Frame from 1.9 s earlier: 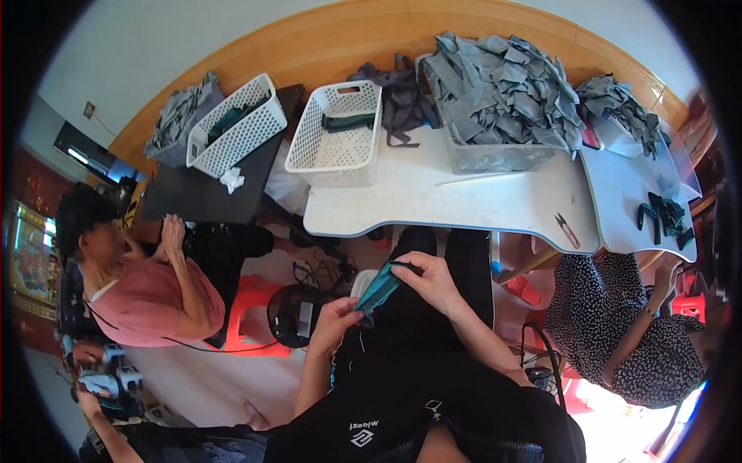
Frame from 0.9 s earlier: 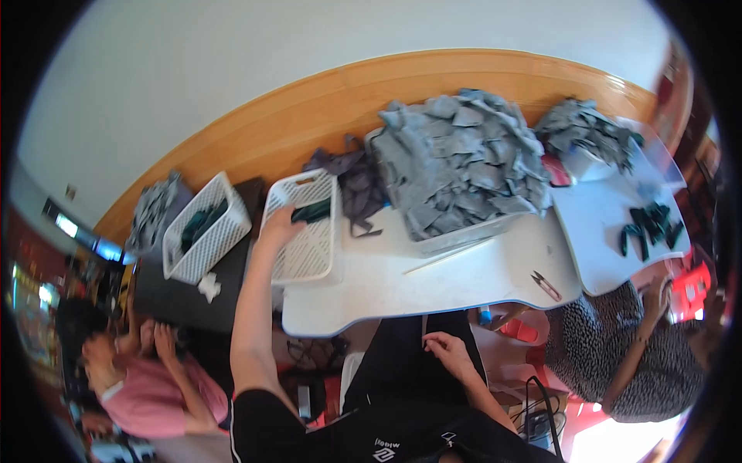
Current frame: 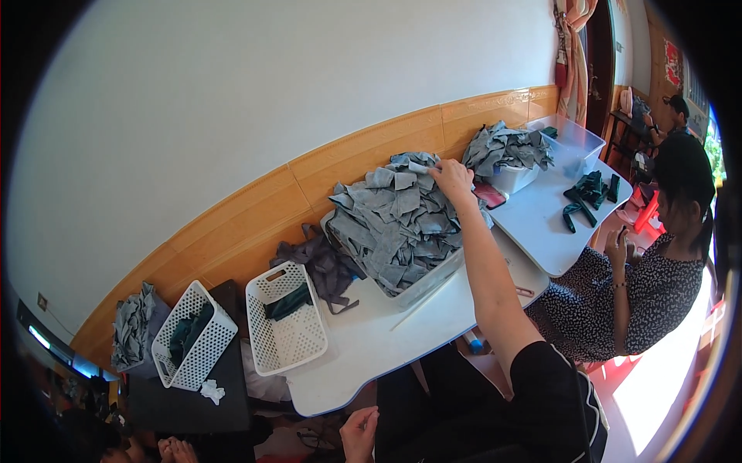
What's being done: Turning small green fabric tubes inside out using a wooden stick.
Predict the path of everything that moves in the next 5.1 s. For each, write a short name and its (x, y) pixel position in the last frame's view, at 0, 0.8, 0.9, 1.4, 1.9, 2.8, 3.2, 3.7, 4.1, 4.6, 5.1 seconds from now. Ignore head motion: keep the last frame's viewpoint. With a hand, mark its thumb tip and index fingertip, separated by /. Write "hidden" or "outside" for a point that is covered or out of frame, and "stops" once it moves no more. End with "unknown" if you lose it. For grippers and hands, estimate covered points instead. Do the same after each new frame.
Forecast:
green fabric tube with gray reverse: (420, 169) (369, 355) (372, 358) (371, 372) (380, 364) (395, 350) (388, 367) (403, 373) (407, 380) (397, 368) (391, 368)
left hand: (378, 415)/(377, 410) (372, 370)/(377, 365) (373, 373)/(378, 370) (372, 372)/(374, 375) (384, 377)/(380, 373) (406, 374)/(406, 371) (385, 366)/(389, 362) (385, 368)/(396, 366) (400, 373)/(405, 369) (401, 378)/(388, 376) (381, 366)/(383, 368)
right hand: (431, 172)/(439, 165) (380, 343)/(374, 347) (381, 346)/(377, 350) (384, 382)/(382, 368) (391, 375)/(389, 371) (401, 354)/(396, 351) (396, 372)/(392, 365) (404, 369)/(399, 361) (400, 372)/(391, 368) (403, 365)/(395, 360) (392, 372)/(392, 371)

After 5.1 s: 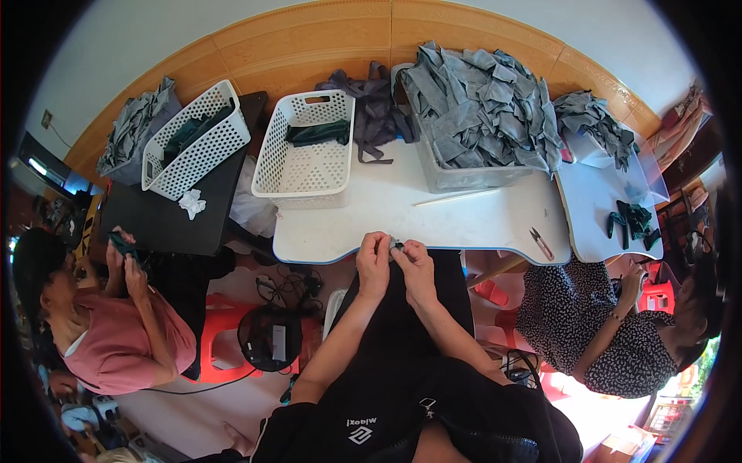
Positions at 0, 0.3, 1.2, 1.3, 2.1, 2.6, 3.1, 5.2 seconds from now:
green fabric tube with gray reverse: (395, 245) (387, 276) (357, 226) (295, 229) (380, 246) (390, 261) (398, 250) (415, 257)
left hand: (387, 238)/(386, 241) (399, 259)/(399, 263) (326, 235)/(323, 231) (312, 242)/(310, 238) (386, 268)/(382, 259) (382, 265)/(384, 262) (395, 264)/(395, 257) (414, 269)/(420, 268)
right hand: (395, 250)/(395, 249) (399, 264)/(398, 278) (454, 252)/(450, 219) (474, 240)/(466, 214) (393, 262)/(393, 250) (390, 269)/(395, 261) (406, 262)/(409, 253) (418, 264)/(417, 250)

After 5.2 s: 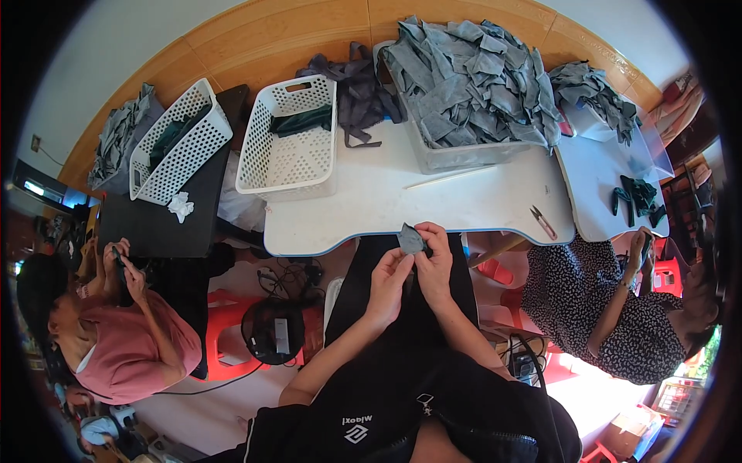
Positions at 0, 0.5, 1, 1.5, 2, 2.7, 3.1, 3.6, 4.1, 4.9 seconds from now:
green fabric tube with gray reverse: (410, 242) (396, 253) (392, 259) (412, 273) (407, 249) (389, 164) stops
green fabric tube with gray reverse: hidden hidden hidden hidden hidden (493, 65) (409, 196) (383, 220) (377, 244) (395, 244)
left hand: (407, 256)/(414, 255) (385, 237)/(384, 241) (381, 245)/(385, 233) (399, 267)/(399, 261) (379, 230)/(380, 225) (398, 230)/(393, 208) (387, 190)/(411, 187) (386, 239)/(383, 231) (368, 233)/(375, 232) (384, 254)/(385, 247)
right hand: (412, 251)/(410, 236) (393, 262)/(396, 253) (415, 250)/(394, 268) (439, 281)/(407, 276) (442, 262)/(435, 273) (491, 70)/(491, 64) (436, 220)/(434, 210) (394, 239)/(398, 230) (388, 244)/(383, 247) (388, 246)/(394, 250)

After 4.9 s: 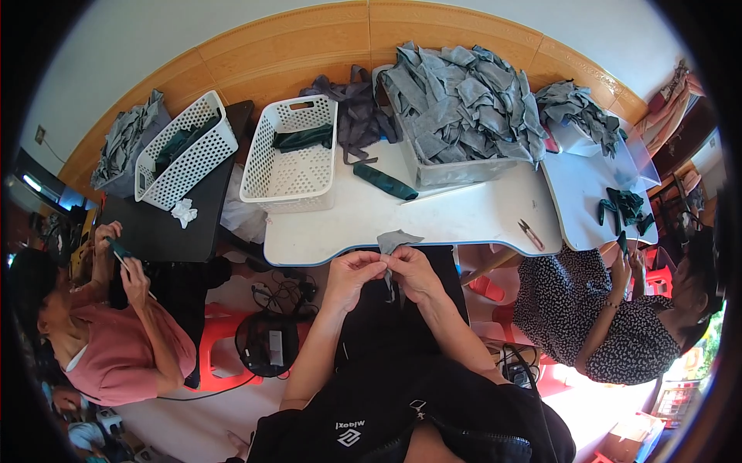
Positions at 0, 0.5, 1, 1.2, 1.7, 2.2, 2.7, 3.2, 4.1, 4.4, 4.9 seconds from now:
green fabric tube with gray reverse: (390, 255) (393, 249) (388, 256) (383, 264) (389, 268) (384, 252) (385, 289) (393, 273) (392, 258) (402, 253) (386, 251)
left hand: (379, 264)/(380, 257) (389, 268)/(391, 268) (391, 259)/(390, 251) (396, 262)/(398, 257) (393, 264)/(399, 267) (394, 252)/(384, 245) (400, 267)/(400, 271) (350, 249)/(351, 244) (360, 248)/(362, 244) (364, 256)/(359, 242) (378, 253)/(378, 251)
right hand: (383, 256)/(388, 260) (397, 256)/(396, 248) (390, 261)/(388, 255) (392, 260)/(387, 249) (395, 265)/(384, 254) (390, 256)/(388, 247) (390, 285)/(394, 298) (431, 260)/(397, 272) (404, 272)/(411, 238) (422, 244)/(412, 217) (382, 261)/(390, 248)

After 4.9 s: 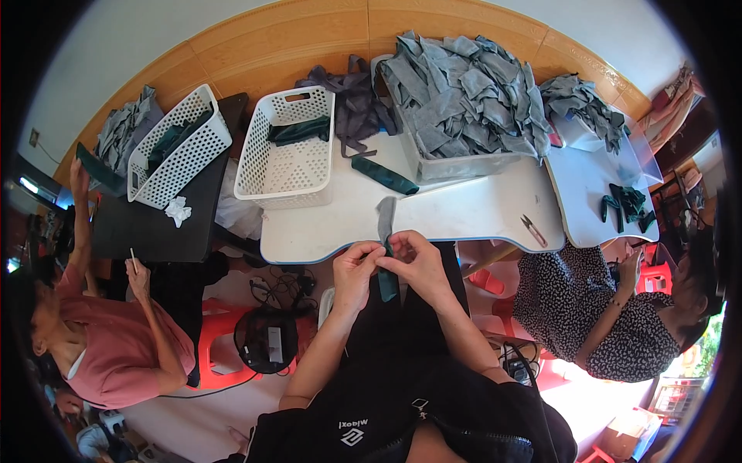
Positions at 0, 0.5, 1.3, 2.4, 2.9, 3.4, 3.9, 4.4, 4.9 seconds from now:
green fabric tube with gray reverse: (386, 249) (387, 256) (389, 257) (370, 269) (388, 259) (391, 280) (399, 286) (397, 253) (380, 180)
left hand: (378, 250)/(378, 248) (391, 260)/(391, 258) (393, 260)/(396, 265) (384, 249)/(392, 250) (386, 253)/(386, 256) (386, 274)/(385, 277) (395, 282)/(402, 270) (365, 232)/(365, 224) (388, 216)/(379, 185)
right hand: (383, 259)/(391, 245) (398, 254)/(397, 246) (392, 259)/(393, 250) (394, 268)/(394, 260) (399, 259)/(401, 250) (392, 287)/(391, 287) (430, 273)/(408, 284) (427, 270)/(421, 271) (475, 139)/(476, 130)

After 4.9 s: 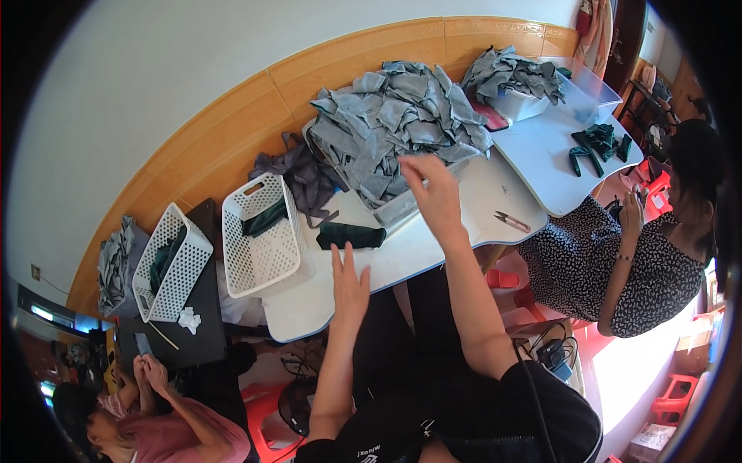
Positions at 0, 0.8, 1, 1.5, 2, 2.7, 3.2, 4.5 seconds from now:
green fabric tube with gray reverse: hidden (361, 73) (348, 158) (353, 301) (366, 319) (374, 301) stops
left hand: (366, 269)/(347, 245) (401, 322)/(401, 313) (381, 287)/(377, 269) (334, 291)/(337, 290) (323, 285)/(312, 283) (367, 303)/(368, 302) (358, 302)/(359, 298) (372, 294)/(363, 292)
right hand: (406, 173)/(404, 163) (367, 74)/(370, 72) (382, 141)/(387, 155) (372, 305)/(374, 298) (368, 315)/(370, 316) (376, 308)/(375, 303) stops

